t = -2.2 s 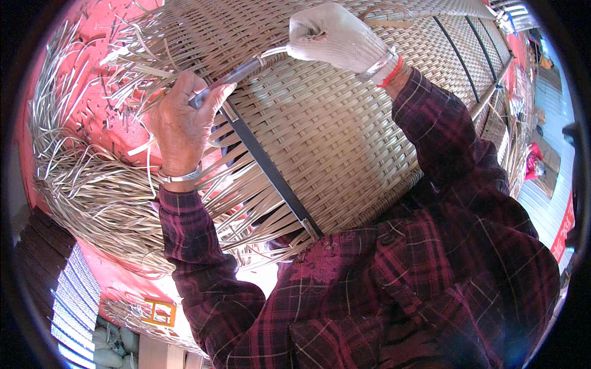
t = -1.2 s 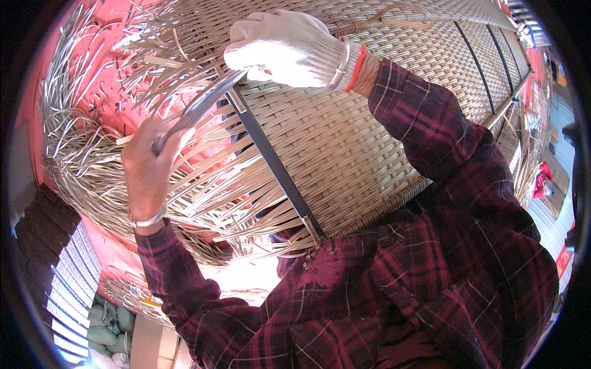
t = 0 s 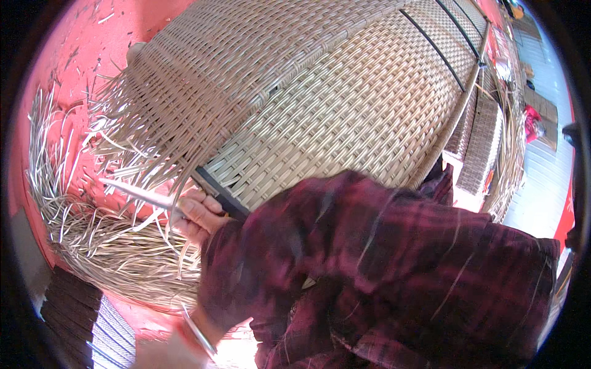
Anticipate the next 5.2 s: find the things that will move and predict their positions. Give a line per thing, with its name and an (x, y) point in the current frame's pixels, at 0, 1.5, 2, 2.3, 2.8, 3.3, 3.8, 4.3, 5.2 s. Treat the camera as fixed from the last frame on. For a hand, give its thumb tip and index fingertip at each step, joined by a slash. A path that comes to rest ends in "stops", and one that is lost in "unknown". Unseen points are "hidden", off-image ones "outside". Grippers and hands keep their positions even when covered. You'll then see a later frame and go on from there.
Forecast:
pointed metal weaving tool: (152, 197) (186, 214) (174, 213) (177, 207) (181, 195) (198, 174) (177, 213) (159, 261) (191, 263)
thin tan wicker strand: (183, 184) (212, 95) (222, 92) (222, 91) (224, 95) (233, 99) (195, 118) (152, 178) (152, 186)
left hand: (185, 197)/(186, 190) (179, 234)/(176, 234) (162, 236)/(162, 238) (165, 229)/(164, 232) (170, 211)/(168, 210) (192, 172)/(189, 176) (168, 232)/(173, 239) (168, 276)/(184, 277) (190, 267)/(206, 264)
right hand: (128, 347)/(123, 329) (218, 135)/(232, 127) (226, 131)/(234, 115) (224, 130)/(228, 114) (223, 132)/(237, 126) (227, 137)/(241, 122) (198, 168)/(187, 152) (164, 233)/(164, 224) (251, 226)/(220, 188)

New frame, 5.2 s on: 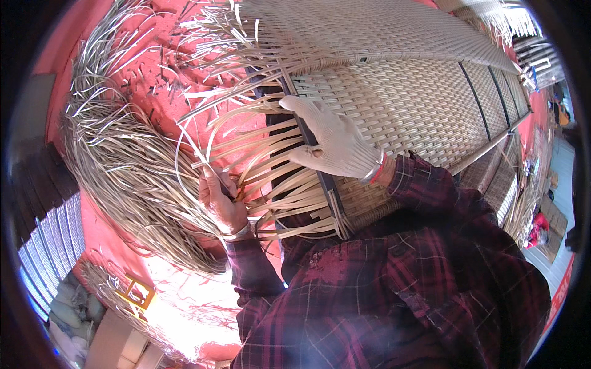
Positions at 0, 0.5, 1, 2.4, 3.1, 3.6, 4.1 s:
large tan woven wicker panel: (392, 92) (388, 90) (413, 78) (452, 82) (441, 93) (453, 116) (424, 67)
pointed metal weaving tool: (207, 166) (209, 168) (216, 161) (237, 115) (249, 122) hidden hidden
left hand: (203, 168)/(220, 175) (209, 179)/(221, 190) (216, 171)/(229, 178) (268, 124)/(270, 124) (276, 147)/(282, 144) (259, 185)/(263, 184) (217, 154)/(223, 153)
right hand: (292, 150)/(289, 101) (313, 149)/(306, 120) (360, 162)/(356, 121) (441, 229)/(460, 185) (348, 155)/(344, 134) (358, 209)/(348, 165) (470, 160)/(481, 139)

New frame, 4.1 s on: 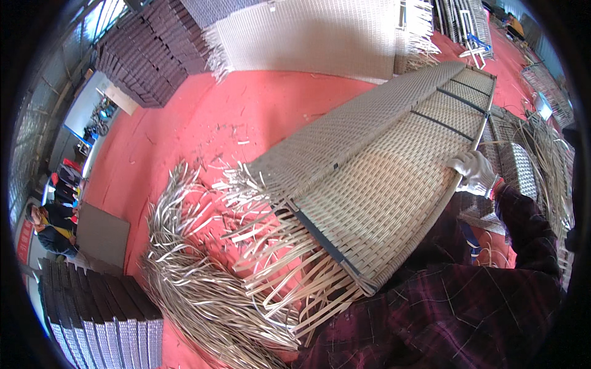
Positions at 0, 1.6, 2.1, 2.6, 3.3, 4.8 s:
large tan woven wicker panel: (379, 157) hidden hidden (276, 93) (307, 64) (326, 75)
pointed metal weaving tool: hidden (260, 181) (309, 148) (317, 182) hidden hidden
left hand: (278, 277)/(282, 276) (259, 175)/(275, 177) (314, 142)/(326, 147) (322, 176)/(325, 181) (248, 92)/(248, 103) (264, 105)/(267, 112)

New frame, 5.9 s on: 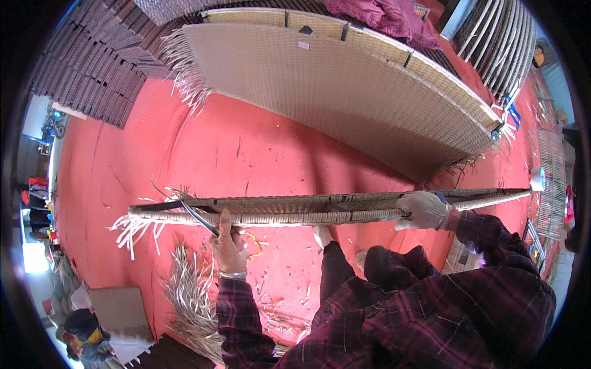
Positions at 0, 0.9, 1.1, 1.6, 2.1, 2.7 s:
large tan woven wicker panel: (328, 208) (292, 109) (269, 88) (247, 62) (250, 60) (264, 65)
pointed metal weaving tool: (205, 222) (263, 183) (253, 178) (233, 165) (267, 152) (269, 148)
left hand: (221, 211)/(231, 226) (274, 184)/(276, 189) (262, 175)/(265, 181) (242, 163)/(244, 168) (275, 150)/(278, 155) (277, 146)/(281, 150)
right hand: (396, 228)/(403, 210) (352, 131)/(362, 123) (333, 97)/(344, 94) (278, 55)/(286, 54) (273, 57)/(274, 44) (276, 52)/(267, 35)

